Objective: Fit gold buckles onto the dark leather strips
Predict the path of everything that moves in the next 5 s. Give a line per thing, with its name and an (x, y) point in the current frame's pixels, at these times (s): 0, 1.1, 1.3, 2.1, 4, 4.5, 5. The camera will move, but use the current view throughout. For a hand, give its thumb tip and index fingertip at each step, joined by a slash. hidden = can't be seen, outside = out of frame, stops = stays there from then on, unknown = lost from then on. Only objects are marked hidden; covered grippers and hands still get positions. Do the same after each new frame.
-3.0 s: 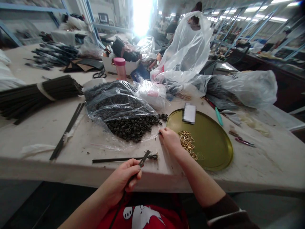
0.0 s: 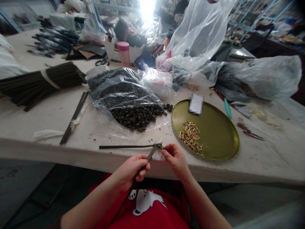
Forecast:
dark leather strip: (142, 168) (154, 156) (154, 157) (153, 162) (164, 152) (162, 155) (160, 160)
small dark leather loop: (162, 148) (164, 151) (162, 152) (157, 160) hidden hidden hidden
left hand: (152, 164)/(150, 161) (155, 157)/(153, 163) (153, 158)/(151, 165) (154, 164)/(153, 171) (162, 161)/(156, 167) unknown
right hand: (162, 151)/(165, 150) (166, 149)/(164, 154) (164, 151)/(162, 154) (159, 158)/(160, 163) (196, 128)/(193, 129) unknown

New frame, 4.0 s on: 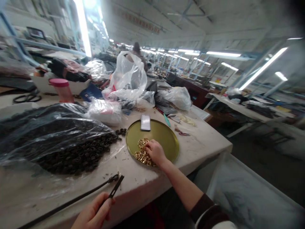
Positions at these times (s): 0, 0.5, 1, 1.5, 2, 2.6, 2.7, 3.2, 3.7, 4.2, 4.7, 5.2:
dark leather strip: (114, 188) (110, 195) (105, 203) (98, 214) (105, 191) (106, 188) (106, 188) (105, 196) (112, 201) (105, 202) (107, 206) (104, 215)
gold buckle: hidden hidden (114, 214) (112, 216) (115, 197) (115, 191) (115, 191) (113, 196) (117, 205) (119, 189) (117, 199) (109, 213)

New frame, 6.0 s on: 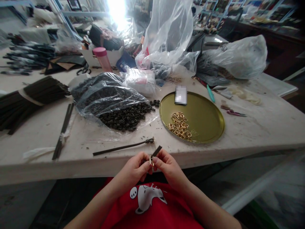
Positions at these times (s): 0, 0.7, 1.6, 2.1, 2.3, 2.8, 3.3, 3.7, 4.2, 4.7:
dark leather strip: (154, 155) (155, 162) (149, 166) (149, 166) (150, 167) (147, 168) (144, 165) (144, 164) (149, 167) (141, 155)
gold buckle: (151, 160) (150, 167) (150, 166) (150, 166) (150, 166) (151, 165) (147, 161) (146, 159) (154, 161) (150, 152)
left hand: (153, 161)/(151, 166) (152, 167)/(150, 175) (152, 165)/(147, 172) (151, 166)/(147, 173) (150, 167)/(148, 173) (152, 168)/(151, 175) (149, 163)/(151, 168) (147, 164)/(149, 170) (150, 166)/(148, 178) (148, 154)/(153, 155)
right hand: (152, 158)/(154, 162) (153, 165)/(154, 166) (153, 166)/(154, 168) (154, 162)/(152, 170) (152, 166)/(152, 168) (152, 165)/(155, 163) (152, 169)/(145, 165) (150, 167)/(145, 162) (155, 159)/(153, 154) (146, 150)/(146, 145)

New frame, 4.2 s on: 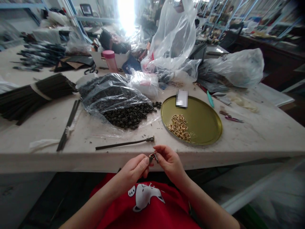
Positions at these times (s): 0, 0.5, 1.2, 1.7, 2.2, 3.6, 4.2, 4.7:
dark leather strip: (149, 161) (144, 153) (143, 140) (138, 141) (141, 142) (145, 152) (146, 162) (148, 167)
gold buckle: (154, 156) (151, 148) (150, 136) hidden hidden (156, 148) (155, 160) (154, 159)
small dark leather loop: hidden hidden (146, 118) (145, 135) (143, 141) (148, 151) (150, 161) (150, 165)
left hand: (151, 159)/(148, 171) (149, 149)/(153, 150) (142, 136)/(141, 142) (144, 138)/(144, 143) (141, 143)/(143, 139) (147, 152)/(147, 150) (151, 162)/(146, 165) (151, 165)/(149, 164)
right hand: (156, 154)/(154, 150) (147, 145)/(147, 142) (147, 120)/(145, 118) (146, 138)/(146, 135) (143, 142)/(145, 141) (149, 149)/(149, 150) (148, 164)/(151, 161) (155, 157)/(154, 156)

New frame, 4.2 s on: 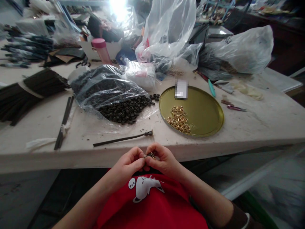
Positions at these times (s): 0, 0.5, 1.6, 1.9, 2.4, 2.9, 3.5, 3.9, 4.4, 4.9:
dark leather strip: (145, 157) (146, 160) (148, 162) (149, 158) (137, 136) (123, 147) (130, 136) stops
gold buckle: (152, 155) (152, 154) hidden hidden hidden (152, 130) (153, 126) stops
small dark leather loop: (147, 156) (148, 160) (150, 161) (150, 158) (145, 134) hidden hidden hidden hidden hidden
dark leather strip: hidden hidden hidden hidden hidden (57, 126) (138, 147) (122, 151) (122, 148) (142, 139)
small dark leather loop: hidden hidden hidden hidden hidden hidden hidden hidden (151, 98) (153, 139)
left hand: (148, 158)/(143, 161) (148, 160)/(147, 159) (152, 160)/(147, 173) (151, 159)/(149, 168) (134, 138)/(137, 133) (54, 127)/(54, 131) (123, 167)/(125, 166) (132, 139)/(136, 137) (132, 135)/(137, 132) (143, 141)/(145, 142)
right hand: (145, 159)/(148, 157) (153, 152)/(152, 151) (153, 157)/(149, 157) (150, 154)/(146, 153) (144, 136)/(143, 129) (145, 135)/(146, 125) (155, 122)/(155, 126) (149, 108)/(149, 108) (153, 102)/(152, 100) (153, 138)/(152, 134)

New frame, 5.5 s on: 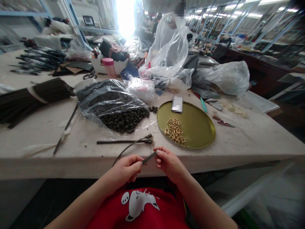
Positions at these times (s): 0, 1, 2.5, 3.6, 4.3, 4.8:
dark leather strip: (144, 162) (115, 141) (131, 176) (127, 195) (124, 191) (137, 170)
small dark leather loop: hidden hidden (144, 155) (144, 172) (143, 171) (145, 164)
left hand: (144, 164)/(145, 168) (93, 131)/(93, 135) (144, 162)/(141, 162) (146, 175)/(143, 173) (144, 172)/(140, 173) (140, 171)/(144, 169)
right hand: (157, 152)/(155, 150) (162, 157)/(164, 159) (146, 155)/(146, 159) (146, 171)/(145, 177) (146, 171)/(147, 178) (146, 159)/(149, 169)

